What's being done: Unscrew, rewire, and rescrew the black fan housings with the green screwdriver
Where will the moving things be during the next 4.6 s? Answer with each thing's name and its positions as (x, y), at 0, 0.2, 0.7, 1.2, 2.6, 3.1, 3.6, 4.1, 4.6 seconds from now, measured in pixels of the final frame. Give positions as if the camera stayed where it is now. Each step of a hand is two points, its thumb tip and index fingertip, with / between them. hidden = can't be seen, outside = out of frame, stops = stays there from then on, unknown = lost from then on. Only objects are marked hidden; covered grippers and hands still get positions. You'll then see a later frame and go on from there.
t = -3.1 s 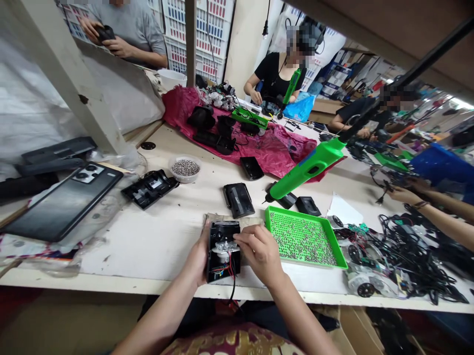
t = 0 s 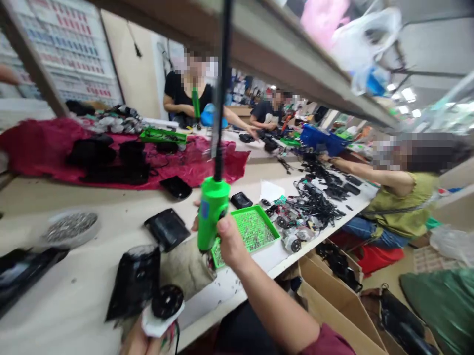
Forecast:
green electric screwdriver: (212, 214) (232, 212) (263, 214) (255, 218) (248, 217) (251, 216) (245, 221) (239, 206) (187, 177)
motor assembly with disc and wires: hidden (175, 309) (176, 316) (181, 317) (181, 308) (179, 309) (178, 310) (156, 320) (129, 301)
right hand: (228, 220)/(199, 214) (245, 217)/(205, 216) (281, 210)/(220, 220) (280, 214)/(214, 223) (274, 212)/(212, 220) (278, 210)/(214, 214) (276, 214)/(210, 223) (260, 202)/(215, 205) (142, 320)/(152, 281)

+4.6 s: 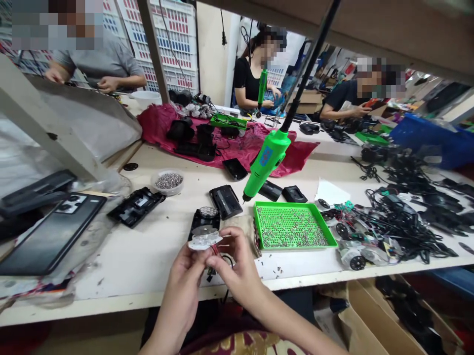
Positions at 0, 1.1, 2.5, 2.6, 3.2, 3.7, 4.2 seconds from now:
black housing half with round grille: (204, 221) (201, 237) (200, 235) (199, 234) (203, 234) (206, 233) (207, 232)
motor assembly with disc and wires: (205, 241) (242, 225) (207, 236) stops
left hand: (211, 246)/(207, 242) (204, 259)/(206, 257) (204, 257)/(205, 263) stops
right hand: (212, 257)/(221, 233) (256, 217)/(252, 216) (222, 231)/(221, 237) (222, 231)/(220, 238) (223, 224)/(227, 233) (219, 231)/(221, 236) (221, 233)/(220, 237)

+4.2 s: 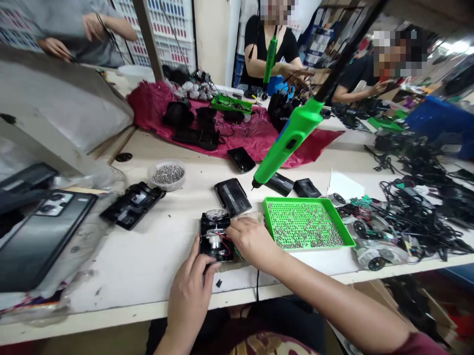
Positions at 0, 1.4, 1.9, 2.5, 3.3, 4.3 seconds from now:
black housing half with round grille: (216, 237) (213, 239) (217, 245) (223, 250) (218, 247) (219, 243)
motor assembly with disc and wires: (215, 240) (222, 243) (221, 252) (221, 249) stops
left hand: (214, 264)/(214, 266) (214, 263)/(212, 261) (220, 269)/(220, 266) (222, 276)/(222, 263) (219, 275)/(205, 254) (225, 275)/(227, 261)
right hand: (231, 234)/(229, 239) (273, 274)/(265, 274) (271, 272)/(262, 269) (255, 250)/(251, 253) (234, 253)/(229, 253) (259, 275)/(254, 260)

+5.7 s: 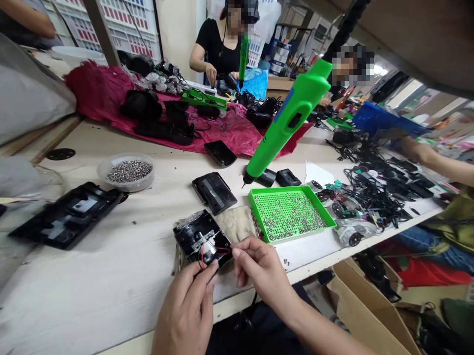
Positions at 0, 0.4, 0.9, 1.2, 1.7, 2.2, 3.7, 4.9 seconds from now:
black housing half with round grille: (202, 243) (202, 241) (201, 243) (203, 241) (204, 239) (208, 242) (210, 239) (193, 252)
motor assembly with disc and wires: (207, 249) (206, 249) (206, 250) (207, 247) (210, 246) (212, 247) (212, 245) (194, 251)
left hand: (212, 279)/(216, 264) (214, 279)/(218, 264) (213, 278)/(218, 264) (214, 275)/(217, 262) (213, 280)/(219, 262) (213, 280)/(216, 267) (206, 279)/(219, 259) (161, 252)/(182, 232)
right hand: (231, 247)/(230, 254) (231, 257)/(227, 255) (231, 264)/(224, 250) (234, 258)/(225, 257) (237, 271)/(228, 249) (238, 280)/(228, 257) (237, 257)/(231, 249) (224, 227)/(215, 216)

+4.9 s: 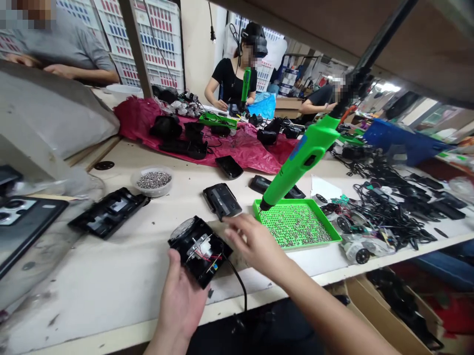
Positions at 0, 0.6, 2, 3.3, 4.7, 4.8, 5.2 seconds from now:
black housing half with round grille: (200, 251) (202, 252) (205, 260) (212, 251) (206, 260) (207, 259) (218, 265)
black housing cover with bracket: (222, 200) (218, 199) (211, 251) (214, 244) (205, 255) (206, 254) (221, 261)
left hand: (174, 247)/(192, 233) (177, 247)/(194, 231) (215, 252)/(202, 233) (227, 241)/(211, 229) (213, 258)/(196, 237) (215, 260)/(198, 238) (233, 264)/(213, 241)
right hand: (227, 229)/(221, 220) (222, 217)/(228, 190) (221, 282)/(230, 236) (220, 289)/(235, 235) (240, 270)/(226, 247) (245, 271)/(227, 249) (262, 275)/(233, 253)

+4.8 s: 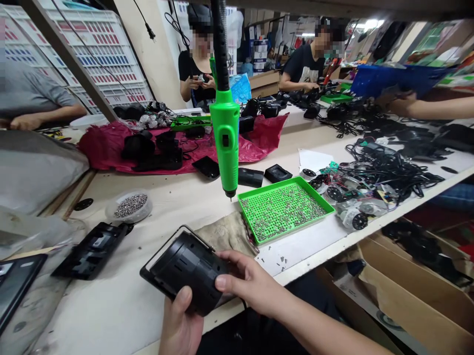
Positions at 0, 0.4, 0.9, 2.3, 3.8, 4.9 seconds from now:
black housing half with round grille: (184, 277) (193, 282) (206, 284) (219, 277) (191, 265) (187, 271)
black housing cover with bracket: (187, 270) (198, 275) (210, 278) (232, 276) (193, 258) (189, 262)
left hand: (191, 276)/(182, 254) (204, 279)/(195, 254) (217, 288)/(200, 262) (238, 282)/(207, 255) (195, 274)/(207, 256) (183, 266)/(192, 250)
right hand: (215, 283)/(209, 258) (229, 285)/(212, 263) (222, 284)/(210, 252) (235, 217)/(218, 223) (217, 288)/(219, 247) (201, 279)/(206, 253)

